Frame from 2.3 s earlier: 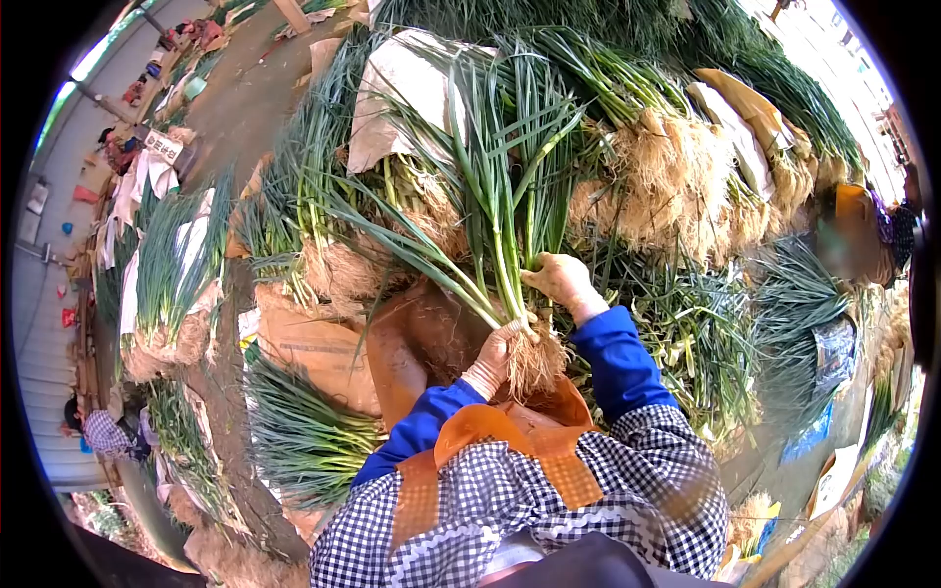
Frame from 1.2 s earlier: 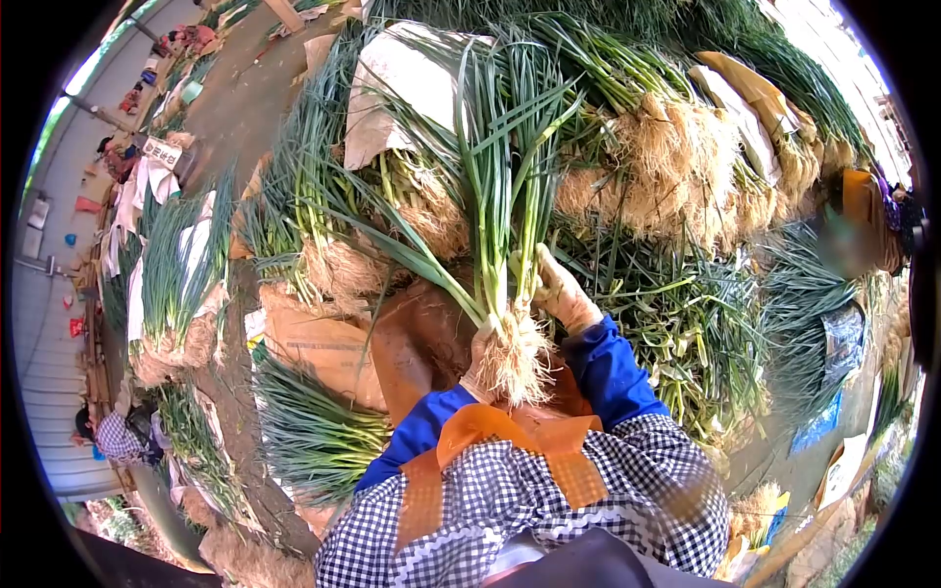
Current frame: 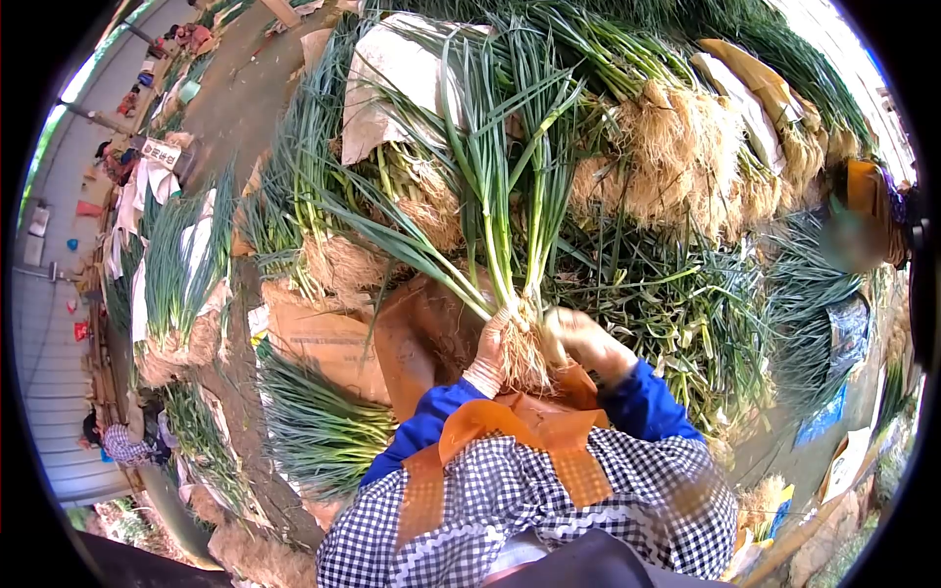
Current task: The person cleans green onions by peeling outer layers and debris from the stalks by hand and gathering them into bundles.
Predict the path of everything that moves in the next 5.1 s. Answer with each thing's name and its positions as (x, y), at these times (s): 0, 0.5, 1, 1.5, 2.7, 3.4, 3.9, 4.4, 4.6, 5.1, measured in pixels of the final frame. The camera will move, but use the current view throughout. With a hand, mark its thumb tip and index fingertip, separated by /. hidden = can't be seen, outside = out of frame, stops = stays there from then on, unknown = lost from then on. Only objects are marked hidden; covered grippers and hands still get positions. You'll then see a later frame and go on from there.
left hand: (510, 304)/(523, 299) (497, 310)/(519, 299) (499, 308)/(524, 301) (481, 307)/(511, 294) (469, 306)/(493, 297) (502, 315)/(525, 309) (484, 310)/(508, 301) (487, 311)/(516, 301) (521, 326)/(528, 314) (514, 322)/(524, 323)
right hand: (555, 333)/(544, 333) (539, 250)/(539, 259) (550, 246)/(533, 253) (600, 338)/(604, 339) (642, 283)/(649, 284) (537, 253)/(519, 263) (614, 311)/(623, 317) (554, 379)/(559, 373) (551, 262)/(567, 261) (553, 285)/(541, 281)

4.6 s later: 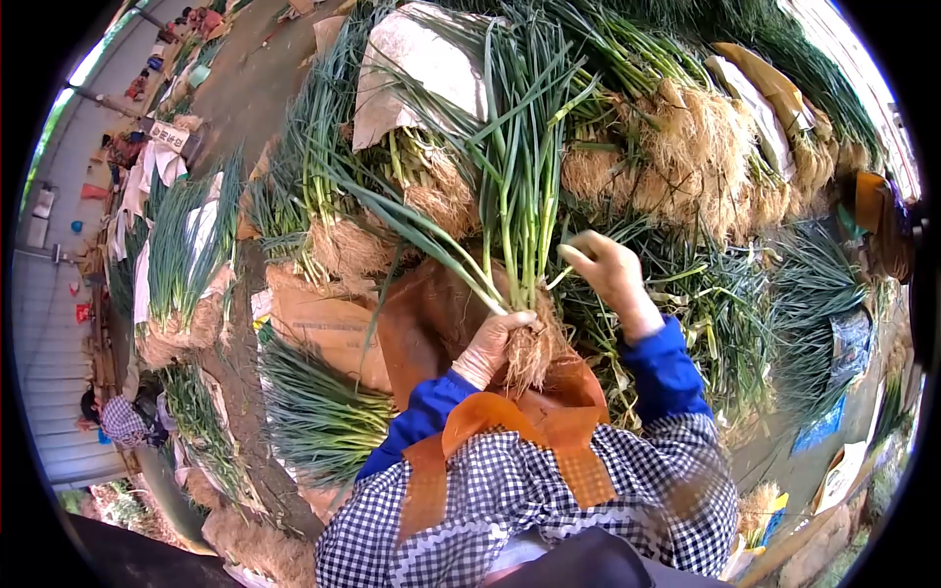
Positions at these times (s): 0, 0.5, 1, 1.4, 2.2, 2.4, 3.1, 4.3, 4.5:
large bunch of green onions: (519, 223) (516, 224) (524, 232) (524, 235) (445, 219) (416, 214) (232, 403) hidden hidden
green onion with roots: hidden hidden hidden hidden hidden hidden hidden (505, 116) (516, 186)
left hand: (528, 317)/(535, 305) (522, 312)/(532, 313) (539, 297)/(550, 291) (527, 296)/(548, 281) (384, 308)/(409, 286) (317, 315)/(340, 285) (252, 402)/(254, 391) (378, 316)/(383, 305) (498, 269)/(509, 260)
right hand: (562, 253)/(578, 253) (562, 277)/(550, 272) (533, 289)/(538, 260) (581, 342)/(570, 338) (599, 286)/(613, 234) (454, 353)/(440, 324) (553, 267)/(550, 281) (542, 164)/(545, 168) (556, 248)/(564, 235)

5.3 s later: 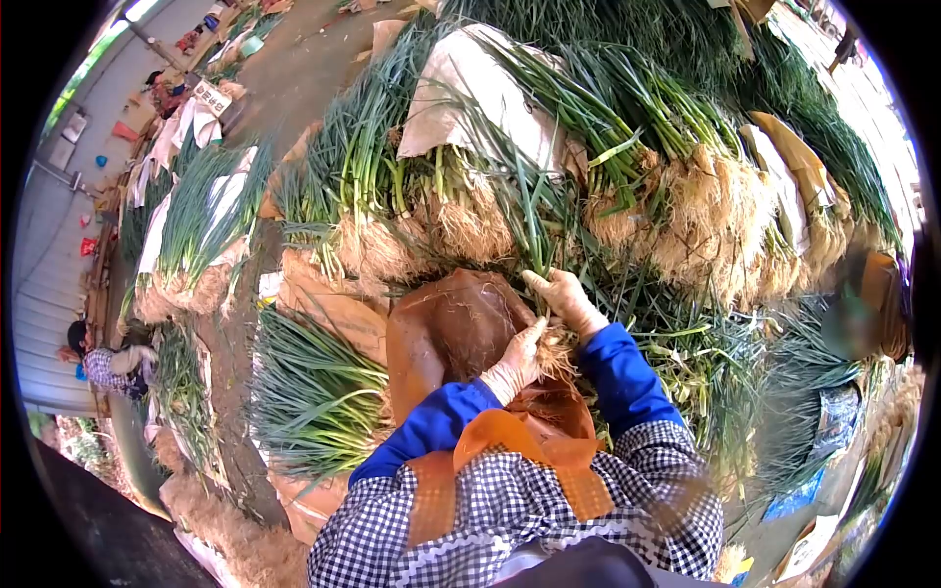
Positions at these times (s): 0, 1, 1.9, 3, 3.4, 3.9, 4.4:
small bunch of green onions: hidden (616, 121) (558, 244) (568, 255) (571, 269) (568, 254) (557, 254)
left hand: (541, 316)/(560, 318) (567, 329)/(583, 341) (558, 327)/(554, 322) (569, 326)/(559, 319) (568, 326)/(576, 322) (562, 319)/(566, 324) (556, 320)/(573, 338)
right hand: (528, 269)/(528, 280) (631, 156)/(639, 152) (560, 279)/(576, 300) (601, 322)/(622, 324) (589, 288)/(581, 295) (650, 320)/(659, 318) (565, 258)/(550, 278)

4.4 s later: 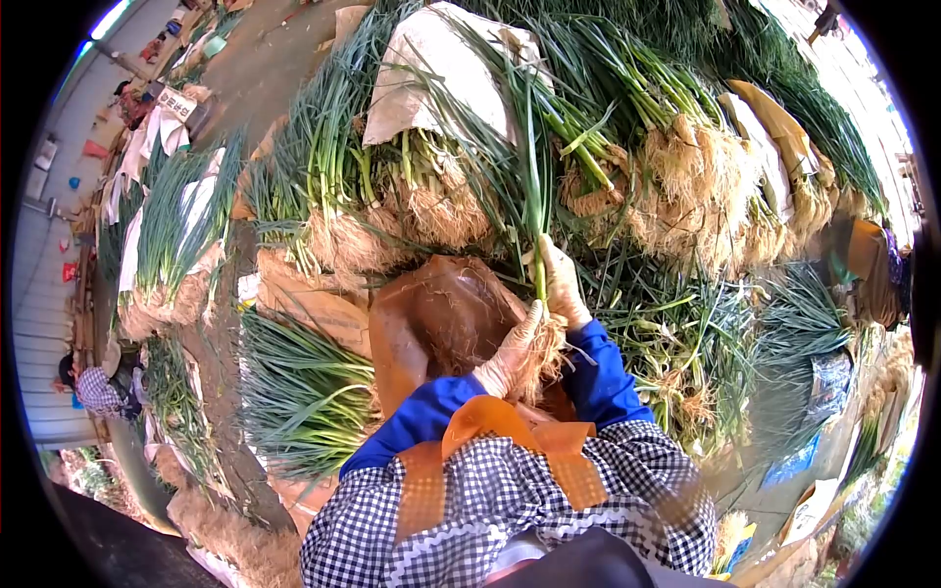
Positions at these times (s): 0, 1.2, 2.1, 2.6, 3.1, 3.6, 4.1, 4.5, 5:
small bunch of green onions: (535, 235) (523, 223) (510, 237) (516, 228) (508, 231) (508, 226) (497, 217) (500, 213) (442, 208)
left hand: (539, 303)/(558, 321) (522, 297)/(543, 289) (537, 313)/(534, 306) (525, 301)/(533, 305) (521, 298)/(524, 295) (515, 296)/(521, 296) (492, 288)/(504, 283) (497, 286)/(506, 274) (497, 279)/(499, 269)
right hand: (544, 239)/(530, 261) (583, 308)/(593, 301) (520, 253)/(525, 266) (583, 311)/(598, 312) (522, 255)/(525, 269) (535, 259)/(522, 265) (561, 310)/(572, 325) (508, 311)/(522, 318) (586, 175)/(606, 171)

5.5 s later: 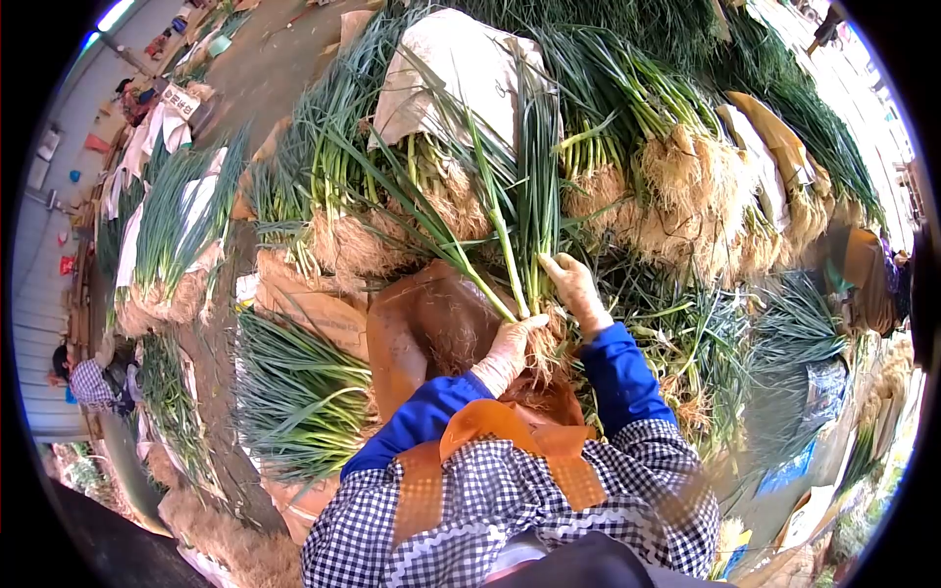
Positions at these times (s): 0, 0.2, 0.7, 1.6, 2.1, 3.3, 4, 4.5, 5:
left hand: (543, 321)/(543, 311) (548, 326)/(551, 315) (540, 320)/(538, 305) (543, 321)/(544, 313) (540, 314)/(544, 301) (515, 312)/(522, 309) (517, 312)/(526, 308) (514, 320)/(528, 322) (498, 329)/(513, 324)
right hand: (541, 260)/(547, 268) (545, 268)/(557, 284) (535, 303)/(539, 314) (541, 258)/(558, 267) (624, 327)/(632, 337) (534, 261)/(538, 267) (562, 276)/(558, 274) (547, 218)/(542, 229) (649, 330)/(659, 333)

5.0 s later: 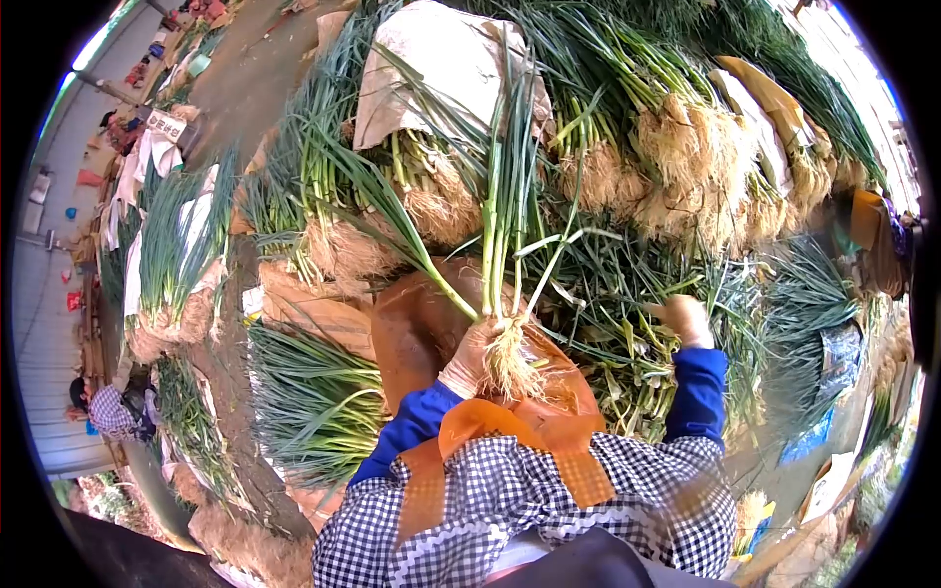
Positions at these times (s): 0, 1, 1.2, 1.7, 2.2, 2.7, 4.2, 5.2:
small bunch of green onions: (494, 247) (422, 213) (441, 225) (506, 236) (511, 233) (507, 233) (449, 193) (506, 228)
left hand: (501, 322)/(516, 315) (495, 281)/(494, 263) (526, 278)/(527, 273) (556, 310)/(548, 299) (556, 306)/(545, 302) (535, 298)/(534, 294) (486, 278)/(502, 245) (539, 303)/(546, 296)
right hand: (657, 309)/(668, 311) (634, 113)/(644, 120) (578, 247)/(590, 258) (566, 234)/(583, 240) (625, 286)/(645, 287) (575, 306)/(573, 321) (597, 131)/(617, 132) (559, 305)/(572, 311)

